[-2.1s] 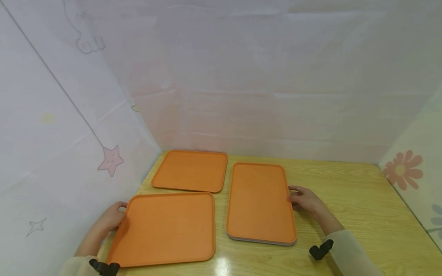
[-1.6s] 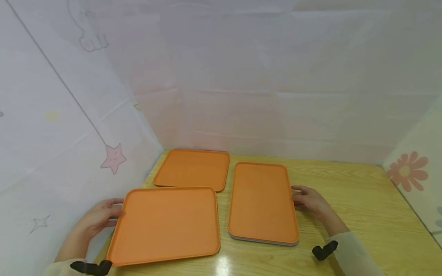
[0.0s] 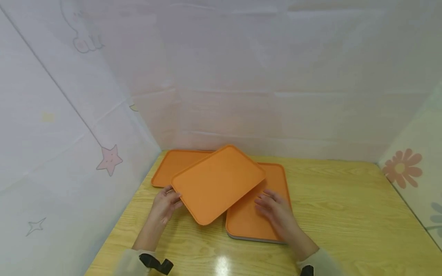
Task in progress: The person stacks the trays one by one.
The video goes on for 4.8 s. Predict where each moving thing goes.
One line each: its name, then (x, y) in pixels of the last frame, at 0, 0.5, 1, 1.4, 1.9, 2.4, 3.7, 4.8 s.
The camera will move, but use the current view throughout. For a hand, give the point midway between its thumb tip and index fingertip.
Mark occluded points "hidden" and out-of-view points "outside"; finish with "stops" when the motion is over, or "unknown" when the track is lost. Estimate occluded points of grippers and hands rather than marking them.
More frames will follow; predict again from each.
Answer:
orange plastic tray: (219, 182) (229, 180) (236, 180) (241, 179) (249, 183) (256, 194) (261, 196) (262, 199)
left hand: (174, 189) (185, 188) (193, 189) (199, 189) (202, 183) (217, 178) (225, 182) (227, 184)
right hand: (258, 193) (252, 191) (257, 190) (264, 190) (278, 186) (282, 187) (284, 187) (284, 192)

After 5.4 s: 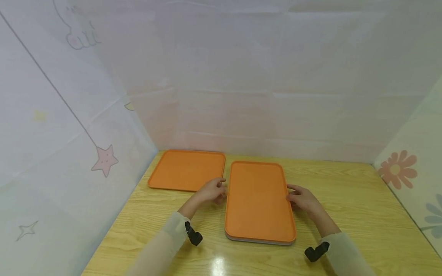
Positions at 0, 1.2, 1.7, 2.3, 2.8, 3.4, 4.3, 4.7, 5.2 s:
orange plastic tray: (188, 169) (188, 169) (188, 169) (189, 169) (188, 171) (187, 171) (182, 171) (182, 165) (211, 160)
left hand: (220, 183) (163, 167) (154, 169) (150, 175) (148, 180) (145, 175) (142, 172) (138, 172) (165, 172)
right hand: (281, 192) (280, 193) (279, 192) (279, 192) (279, 192) (280, 192) (280, 193) (283, 189) (270, 183)

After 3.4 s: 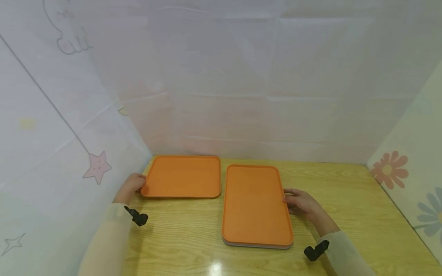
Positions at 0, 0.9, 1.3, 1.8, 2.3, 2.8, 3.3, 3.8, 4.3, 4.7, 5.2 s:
orange plastic tray: (183, 176) (180, 176) (179, 170) (209, 164) (241, 166) (255, 168) (259, 173) (255, 189) (252, 199) (256, 199) (257, 197)
left hand: (139, 180) (136, 178) (132, 177) (161, 177) (193, 182) (214, 190) (221, 197) (205, 180) (217, 179) (219, 182) (221, 183)
right hand: (277, 195) (277, 195) (280, 192) (267, 186) (260, 186) (274, 182) (282, 181) (283, 186) (281, 187) (280, 184) (278, 183)

